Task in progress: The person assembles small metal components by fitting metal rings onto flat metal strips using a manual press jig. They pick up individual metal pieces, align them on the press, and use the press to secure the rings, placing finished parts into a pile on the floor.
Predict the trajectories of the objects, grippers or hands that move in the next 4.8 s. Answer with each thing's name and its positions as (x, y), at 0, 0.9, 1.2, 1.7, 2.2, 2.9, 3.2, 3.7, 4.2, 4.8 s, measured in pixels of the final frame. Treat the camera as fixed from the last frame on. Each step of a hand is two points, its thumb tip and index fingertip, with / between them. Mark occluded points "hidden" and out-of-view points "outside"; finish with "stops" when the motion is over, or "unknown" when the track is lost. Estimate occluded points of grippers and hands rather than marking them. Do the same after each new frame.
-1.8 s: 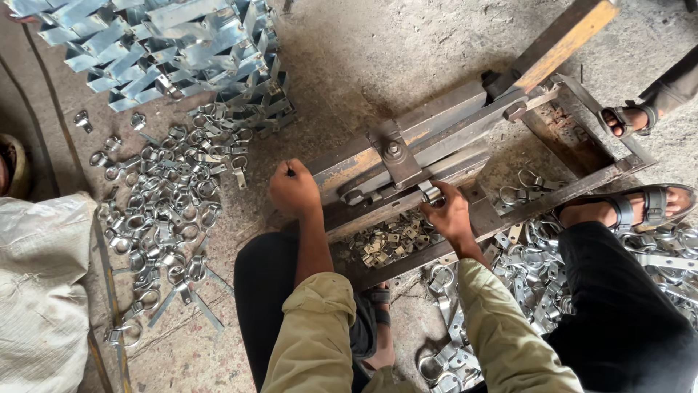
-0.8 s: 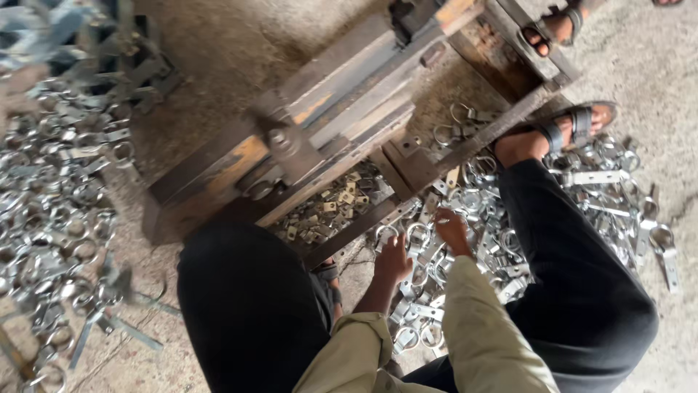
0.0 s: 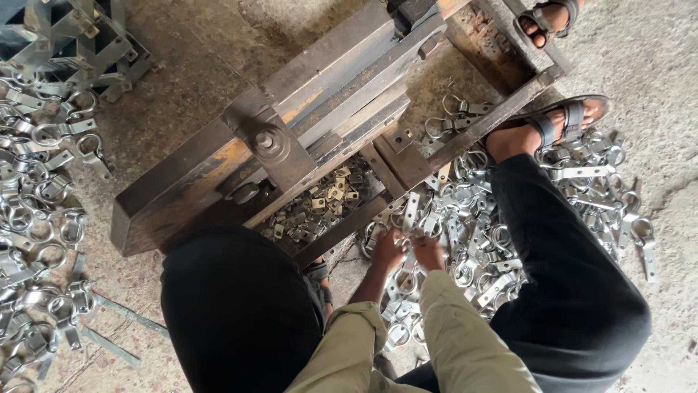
metal ring clamp with flat strip: (407, 231) (408, 197) (384, 215) (354, 186) (357, 161) (349, 174) (347, 178) (348, 180) (365, 164) (350, 169)
metal ring clamp with flat strip: (430, 231) (449, 216) (397, 196) (384, 189) (380, 169) (371, 168) (368, 170) (371, 172) (390, 171) (382, 158)
left hand: (407, 247)/(400, 234) (409, 187)/(397, 202) (385, 219)/(377, 215) (367, 205)/(358, 194) (364, 178)/(370, 176) (355, 185)/(364, 183) (350, 187)/(359, 187) (352, 185)/(359, 184) (365, 180)/(372, 177) (348, 168)/(352, 164)
right hand: (410, 232)/(411, 235) (465, 193)/(450, 185) (392, 214)/(378, 197) (372, 205)/(370, 188) (368, 191)/(367, 176) (369, 192)/(368, 169) (367, 193)/(363, 175) (360, 192)/(362, 183) (374, 188)/(376, 180) (368, 172)/(369, 164)

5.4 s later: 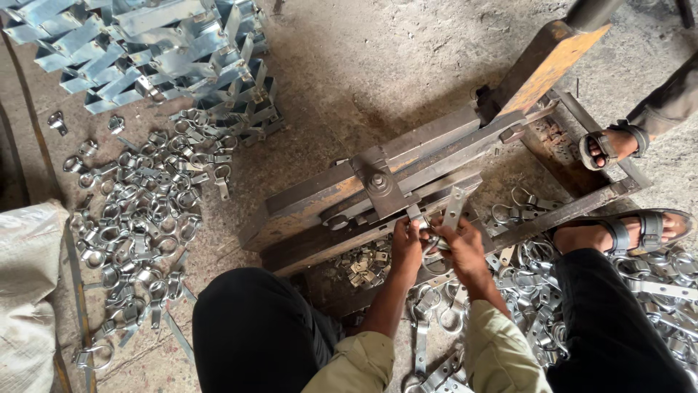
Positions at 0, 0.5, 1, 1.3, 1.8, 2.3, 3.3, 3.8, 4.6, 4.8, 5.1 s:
metal ring clamp with flat strip: (420, 225) (422, 226) (346, 189) hidden hidden hidden hidden hidden hidden hidden hidden
metal ring clamp with flat strip: (452, 216) (488, 212) (454, 216) (441, 215) (428, 229) (421, 227) (432, 237) (442, 233) (427, 228) (425, 226) (421, 225)
metal ring clamp with flat strip: hidden hidden hidden hidden hidden hidden hidden (499, 277) (456, 228) (453, 227) (450, 225)
left hand: (416, 219)/(420, 219) (417, 220)/(420, 221) (344, 219)/(341, 203) (360, 236)/(366, 233) (415, 246)/(403, 239) (427, 239)/(428, 233) (438, 235)/(437, 232) (442, 237)/(442, 234) (424, 223)/(427, 221) (420, 222)/(425, 222) (416, 222)/(421, 220)
right hand: (439, 231)/(439, 222) (462, 233)/(477, 217) (441, 237)/(460, 213) (430, 238)/(449, 212) (417, 246)/(433, 212) (421, 247)/(426, 214) (453, 300)/(465, 296) (490, 268)/(492, 265) (443, 242)/(447, 228) (440, 241)/(445, 226) (439, 243)/(441, 227)

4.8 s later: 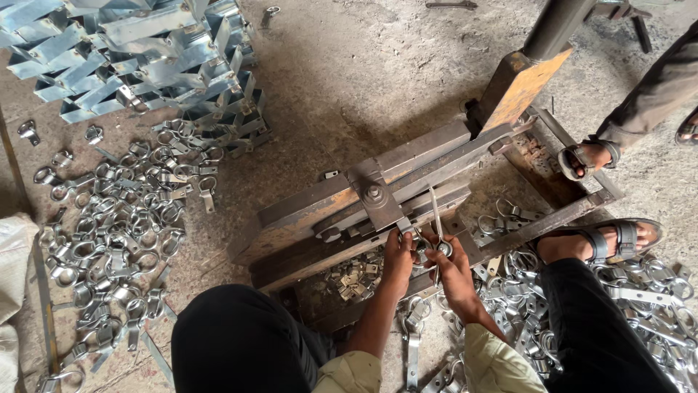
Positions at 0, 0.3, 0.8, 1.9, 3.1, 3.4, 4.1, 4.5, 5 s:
metal ring clamp with flat strip: (412, 237) (409, 235) (409, 240) (155, 175) hidden hidden hidden hidden hidden
metal ring clamp with flat strip: (441, 237) (438, 236) (442, 237) (427, 229) (415, 252) (416, 250) (413, 248) stops
metal ring clamp with flat strip: hidden hidden hidden hidden hidden hidden (467, 303) (579, 241) (524, 343)
left hand: (408, 232)/(412, 232) (404, 233)/(408, 230) (402, 233)/(407, 230) (272, 245)/(263, 238) (417, 248)/(413, 245) (418, 247)/(417, 251) (418, 247)/(418, 250) (416, 244)/(415, 241) (420, 244)/(422, 246)
right hand: (429, 252)/(433, 236) (428, 253)/(429, 237) (433, 248)/(431, 238) (417, 249)/(433, 222) (453, 271)/(462, 263) (399, 329)/(431, 314) (444, 307)/(438, 310) (580, 279)/(595, 258) (491, 291)/(461, 299)

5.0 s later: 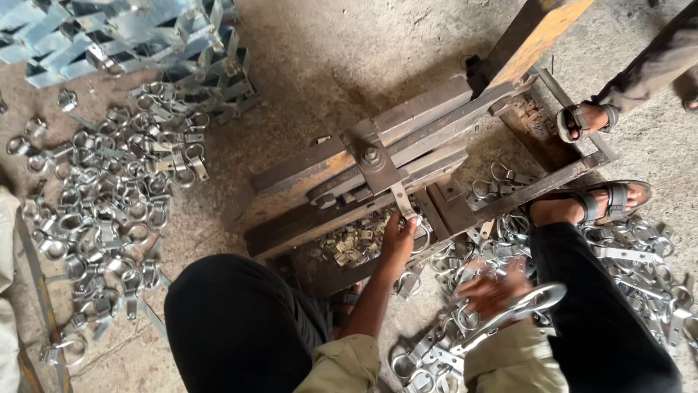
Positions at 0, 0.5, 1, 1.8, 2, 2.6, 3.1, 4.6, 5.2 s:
metal ring clamp with flat strip: (410, 216) (412, 216) (413, 217) (433, 213) (335, 163) hidden hidden hidden hidden
metal ring clamp with flat strip: hidden (428, 353) (434, 315) (461, 215) (445, 209) (413, 207) (401, 207) (415, 198) (404, 211)
left hand: (414, 216)/(415, 218) (407, 201)/(409, 203) (405, 198)/(408, 205) (427, 236)/(428, 229) (338, 203)/(324, 175) (408, 235)/(405, 227) (393, 232)/(396, 225) stops
right hand: (485, 261)/(455, 270) (408, 338)/(415, 350) (431, 326)/(422, 315) (454, 243)/(479, 208) (437, 228)/(458, 200) (407, 225)/(421, 198) (393, 217)/(407, 195) (408, 215)/(424, 195) (398, 223)/(409, 200)

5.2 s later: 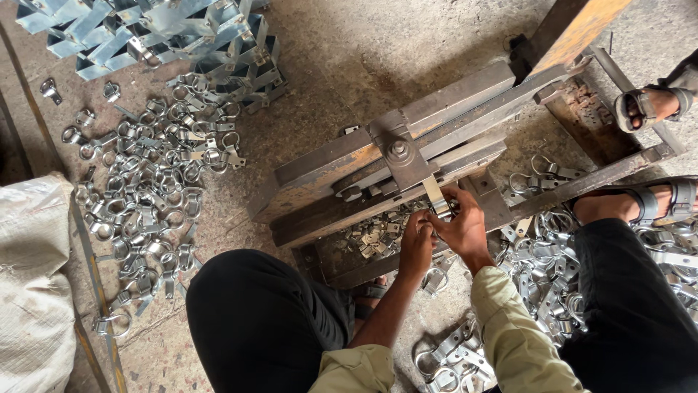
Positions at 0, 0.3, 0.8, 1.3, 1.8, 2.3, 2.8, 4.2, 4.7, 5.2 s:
metal ring clamp with flat strip: (437, 201) (436, 199) (430, 197) (441, 211) (527, 163) (447, 119) (391, 89) stops
metal ring clamp with flat strip: hidden hidden hidden hidden hidden hidden (488, 264) (487, 192) (452, 187) (441, 202)
metal ring clamp with flat strip: (435, 279) (435, 279) (435, 279) (435, 279) (435, 279) (435, 279) (442, 291) (449, 264) (414, 248) (410, 245)
left hand: (427, 224)/(429, 213) (426, 222)/(431, 214) (417, 212)/(424, 206) (443, 227)/(441, 221) (440, 244)/(442, 249) (440, 298)/(433, 261) (438, 302)/(438, 278) (458, 291)/(441, 268) (436, 259)/(419, 246) (433, 259)/(410, 242)
right hand: (429, 214)/(442, 191) (428, 214)/(441, 188) (420, 216)/(437, 187) (439, 238)/(445, 214) (559, 209)/(561, 160) (493, 261)/(518, 246) (470, 273)/(482, 265) (474, 221)/(482, 204) (439, 212)/(461, 194) (427, 225)/(448, 196)

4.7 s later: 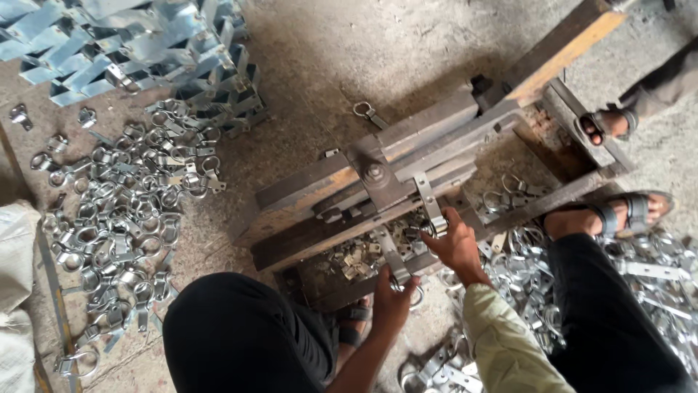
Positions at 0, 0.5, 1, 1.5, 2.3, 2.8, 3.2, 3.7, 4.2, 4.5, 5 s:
metal ring clamp with flat strip: (432, 209) (422, 223) (418, 223) (422, 219) (427, 206) (417, 213) (418, 210) (518, 214) (251, 115) hidden hidden
metal ring clamp with flat strip: (398, 269) (395, 266) (388, 259) (388, 263) (402, 256) (399, 257) (397, 256) (398, 250) (417, 250) (425, 233) (415, 219)
left hand: (420, 279)/(403, 266) (417, 279)/(395, 262) (405, 272)/(397, 263) (402, 272)/(392, 261) (417, 281)/(402, 257) (415, 279)/(401, 255) (413, 278)/(398, 256) (413, 274)/(403, 258) (424, 275)/(414, 255) (429, 259)/(420, 242) (418, 238)/(419, 227)
right hand: (421, 233)/(441, 214) (410, 245)/(429, 217) (406, 243)/(424, 214) (410, 241)/(427, 220) (415, 221)/(434, 203) (402, 225)/(422, 205) (404, 221)/(423, 200) (498, 207)/(503, 207) (433, 261)/(428, 225) (433, 242)/(430, 218) (421, 236)/(419, 212)

